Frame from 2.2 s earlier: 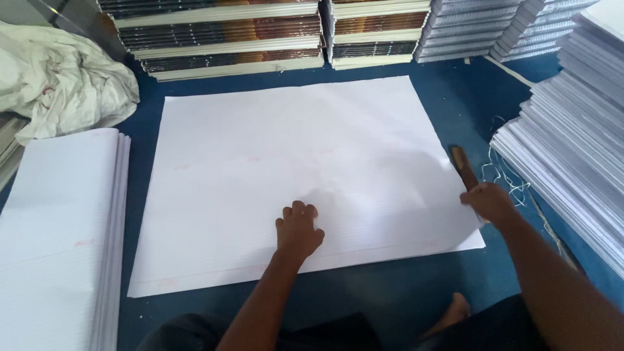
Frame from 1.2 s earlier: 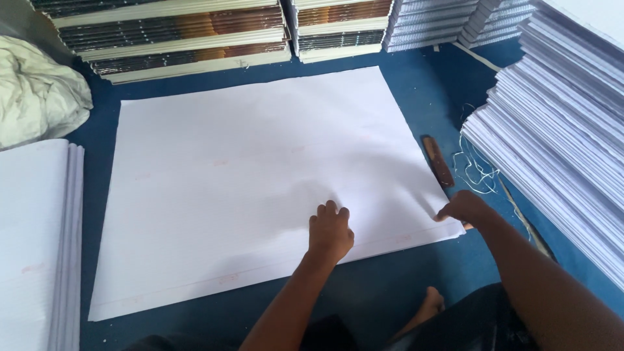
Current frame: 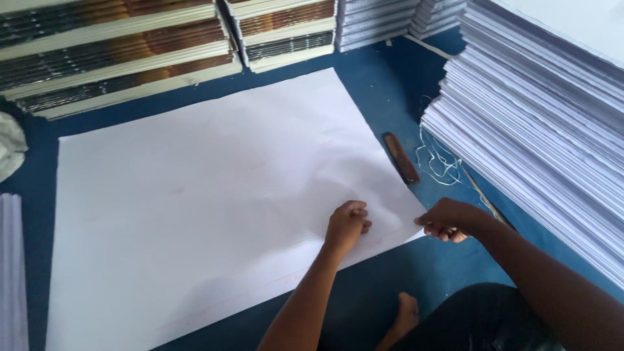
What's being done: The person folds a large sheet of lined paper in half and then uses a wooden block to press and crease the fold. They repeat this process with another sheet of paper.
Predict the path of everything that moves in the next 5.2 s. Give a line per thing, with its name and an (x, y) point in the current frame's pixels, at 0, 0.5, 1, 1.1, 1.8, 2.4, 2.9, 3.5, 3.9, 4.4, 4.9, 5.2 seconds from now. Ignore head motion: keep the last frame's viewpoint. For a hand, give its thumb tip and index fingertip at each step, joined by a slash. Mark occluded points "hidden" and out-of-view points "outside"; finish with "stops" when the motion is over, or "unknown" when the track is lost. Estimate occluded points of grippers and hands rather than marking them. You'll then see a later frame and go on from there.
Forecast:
large sheets of white lined paper: (222, 200) (226, 193) (222, 188) (222, 188) (221, 189) (220, 187) stops
left hand: (359, 216)/(366, 206) (358, 178)/(357, 173) (327, 147)/(333, 147) (324, 145)/(330, 146) (332, 141)/(332, 140) (357, 141)/(333, 140) (354, 142)/(343, 134) (354, 142)/(349, 136) (352, 143)/(346, 132) (357, 142)/(348, 141) (356, 147)/(352, 137) (355, 147)/(347, 128)
right hand: (417, 221)/(429, 233) (407, 236)/(421, 240) (411, 243)/(415, 240) (411, 243)/(412, 241) (412, 246)/(413, 243) (410, 245)/(409, 241) (414, 242)/(413, 239) (410, 243)/(410, 240) stops

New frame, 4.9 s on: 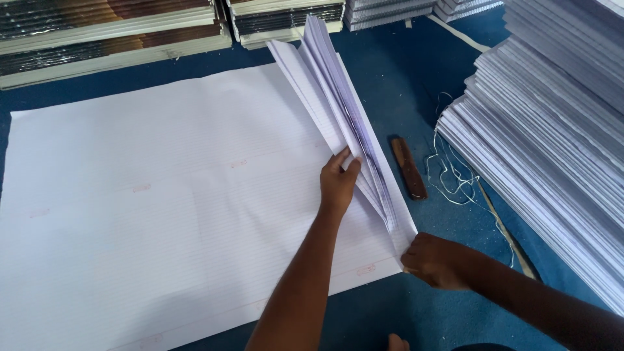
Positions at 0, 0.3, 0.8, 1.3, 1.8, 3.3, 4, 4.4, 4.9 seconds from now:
left hand: (360, 159)/(356, 145) (358, 160)/(352, 134) (364, 157)/(350, 142) (361, 170)/(335, 135) (369, 160)/(354, 148) (363, 170)/(354, 144) (369, 157)/(359, 149) (363, 157)/(359, 150) (363, 156)/(356, 158)

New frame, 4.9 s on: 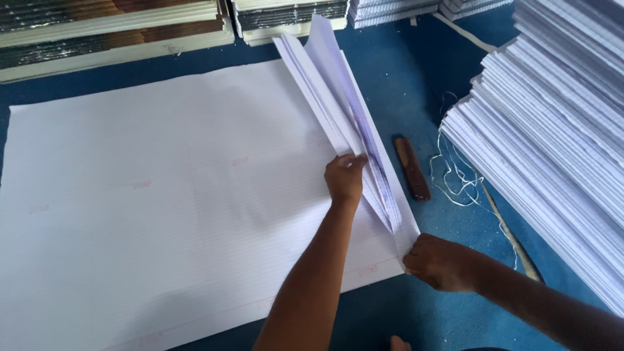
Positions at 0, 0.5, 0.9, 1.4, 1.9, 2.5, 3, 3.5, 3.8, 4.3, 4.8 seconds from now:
left hand: (366, 155)/(358, 157) (365, 149)/(362, 156) (366, 150)/(365, 158) (362, 155)/(364, 161) (364, 157)/(363, 165) (359, 160)/(357, 166) (354, 167)/(336, 139) (356, 160)/(362, 150) (371, 153)/(365, 154) (374, 157)/(365, 153) (370, 158)/(366, 153)

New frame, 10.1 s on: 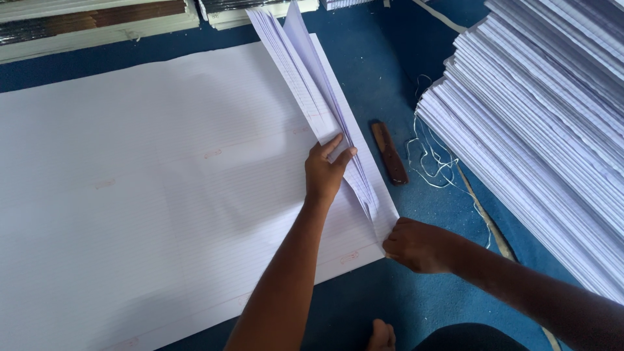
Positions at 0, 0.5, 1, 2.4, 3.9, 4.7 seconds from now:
left hand: (356, 151)/(341, 138) (354, 152)/(341, 138) (350, 153)/(339, 138) (310, 146)/(305, 154) (312, 148)/(302, 165) (311, 147)/(306, 161)
right hand: (389, 262)/(397, 259) (388, 262)/(396, 261) (388, 263)/(395, 260) (410, 276)/(402, 230) (403, 270)/(389, 229) (386, 208)/(390, 191)

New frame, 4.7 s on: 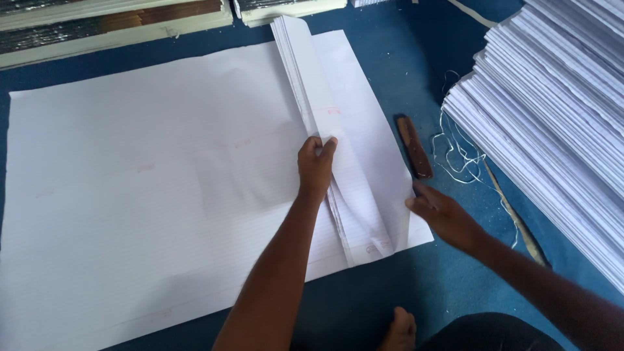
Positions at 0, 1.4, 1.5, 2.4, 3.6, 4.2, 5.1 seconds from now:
left hand: (335, 140)/(329, 153) (349, 153)/(351, 153) (351, 152)/(352, 153) (346, 153)/(347, 159) (347, 152)/(351, 156) (353, 153)/(348, 137) (356, 151)/(334, 134)
right hand: (409, 202)/(413, 186) (371, 219)/(395, 225) (371, 219)/(395, 225) (371, 180)/(388, 177) (401, 179)/(405, 189) (401, 179)/(403, 187) (399, 186)/(412, 138)

